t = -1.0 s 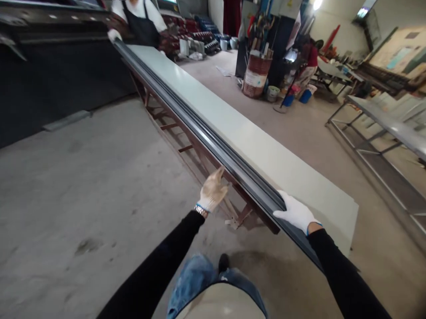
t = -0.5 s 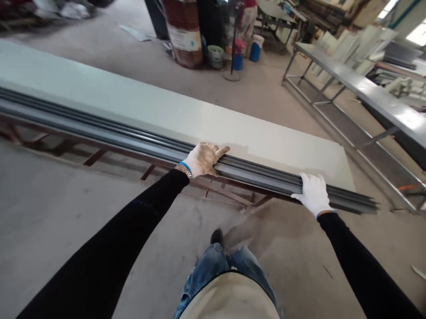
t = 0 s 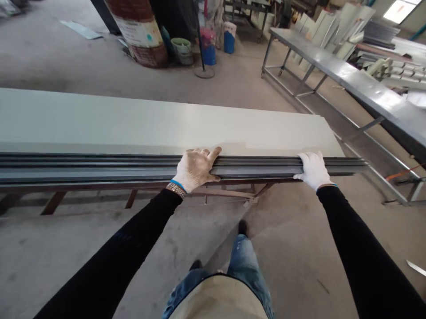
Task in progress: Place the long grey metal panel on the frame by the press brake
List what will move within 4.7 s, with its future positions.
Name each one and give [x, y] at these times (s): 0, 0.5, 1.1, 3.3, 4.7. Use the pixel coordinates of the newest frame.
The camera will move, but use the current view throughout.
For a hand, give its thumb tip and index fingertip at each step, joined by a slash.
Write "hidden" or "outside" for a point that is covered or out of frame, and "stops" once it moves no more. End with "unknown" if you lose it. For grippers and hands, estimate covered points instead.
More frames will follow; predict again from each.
stack of long grey metal panels: [166, 140] [172, 132] [183, 129] [130, 99] [71, 135]
rusty brown wheeled cart frame: [133, 199] [177, 174] hidden [179, 135] [122, 180]
left hand: [221, 178]/[218, 149] [228, 159]/[217, 136] [228, 148]/[213, 129] [141, 109]/[140, 116] [107, 125]/[107, 132]
right hand: [296, 173]/[299, 154] [284, 148]/[279, 135] [275, 135]/[269, 124] [215, 75]/[218, 81] [184, 70]/[188, 74]

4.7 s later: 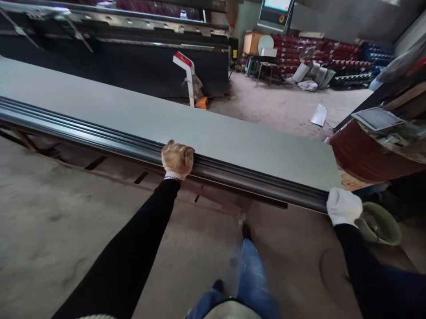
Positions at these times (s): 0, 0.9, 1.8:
stack of long grey metal panels: [160, 137] [119, 129] [122, 134]
rusty brown wheeled cart frame: [140, 180] [109, 176] [126, 176]
left hand: [191, 152]/[194, 153] [159, 143]/[164, 145] [166, 146]/[169, 147]
right hand: [332, 191]/[332, 197] [281, 164]/[282, 167] [279, 162]/[280, 168]

